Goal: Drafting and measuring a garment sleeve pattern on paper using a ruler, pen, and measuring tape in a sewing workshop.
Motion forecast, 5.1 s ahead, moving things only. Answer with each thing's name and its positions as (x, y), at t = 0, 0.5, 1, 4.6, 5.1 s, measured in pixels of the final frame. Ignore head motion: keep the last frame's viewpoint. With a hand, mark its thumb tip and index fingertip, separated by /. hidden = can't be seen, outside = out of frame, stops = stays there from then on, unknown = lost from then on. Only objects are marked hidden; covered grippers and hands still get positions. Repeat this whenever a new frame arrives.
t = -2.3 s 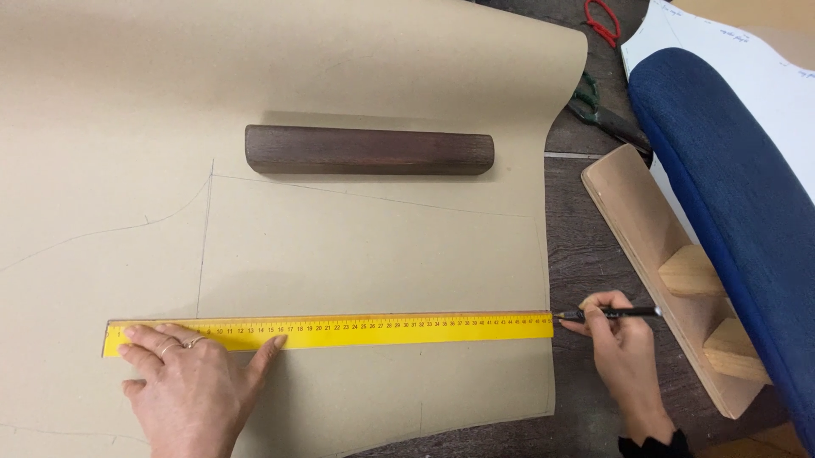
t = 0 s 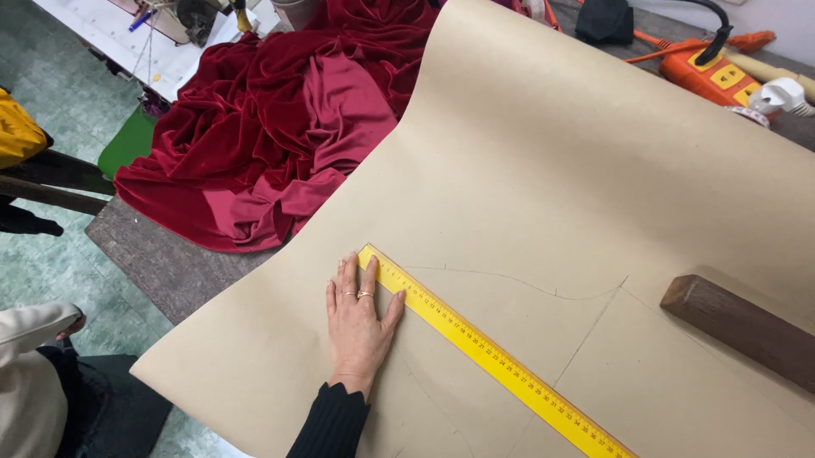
yellow ruler: (497, 364) (506, 370) (520, 381) (486, 356) (476, 350)
black pen: hidden hidden outside (646, 424) (421, 256)
left hand: (403, 293)/(376, 258) (403, 293)/(377, 257) (404, 294)/(376, 259) (442, 322)/(386, 269) (453, 333)/(387, 274)

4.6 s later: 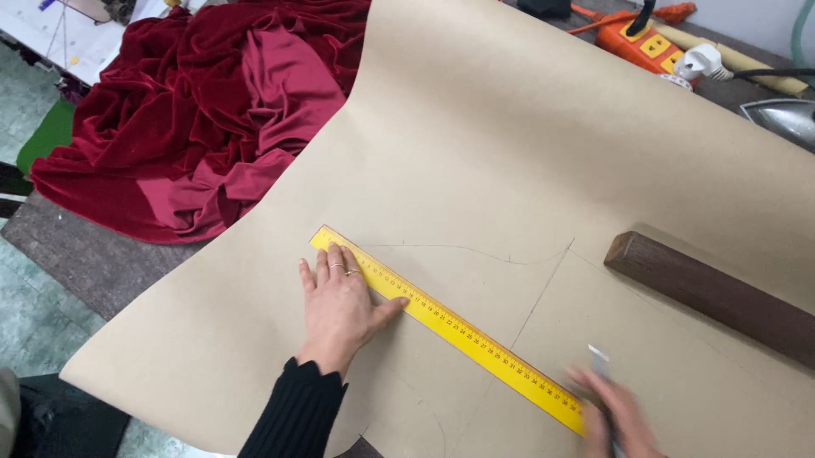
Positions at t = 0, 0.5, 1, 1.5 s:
yellow ruler: (452, 331) (443, 326) (446, 324) (475, 343)
black pen: (602, 378) (382, 235) (377, 238) (647, 397)
left hand: (407, 301)/(347, 254) (418, 311)/(349, 259) stops
right hand: (558, 392)/(567, 355) (364, 236)/(356, 228) (361, 242)/(352, 234) (606, 394)/(599, 406)

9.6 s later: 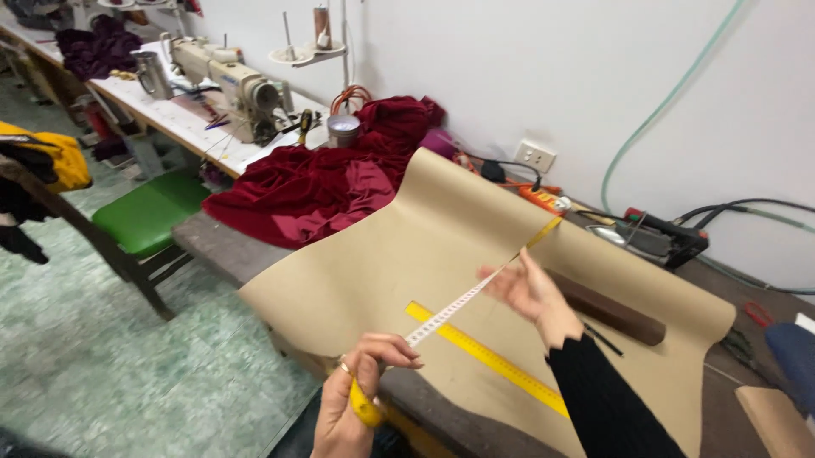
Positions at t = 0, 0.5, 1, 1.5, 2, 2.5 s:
yellow and white measuring tape: (465, 299) (474, 302) (502, 247) (601, 184) (497, 181) (267, 249)
left hand: (363, 359)/(408, 367) (323, 387)/(353, 372) (377, 278)/(393, 280) (500, 301)/(497, 285) (503, 223)/(482, 181) (99, 308)/(114, 282)
right hand: (522, 247)/(501, 268) (579, 208)/(577, 208) (604, 184)/(604, 175) (666, 59)/(652, 58) (499, 181)/(507, 196) (378, 219)/(372, 216)

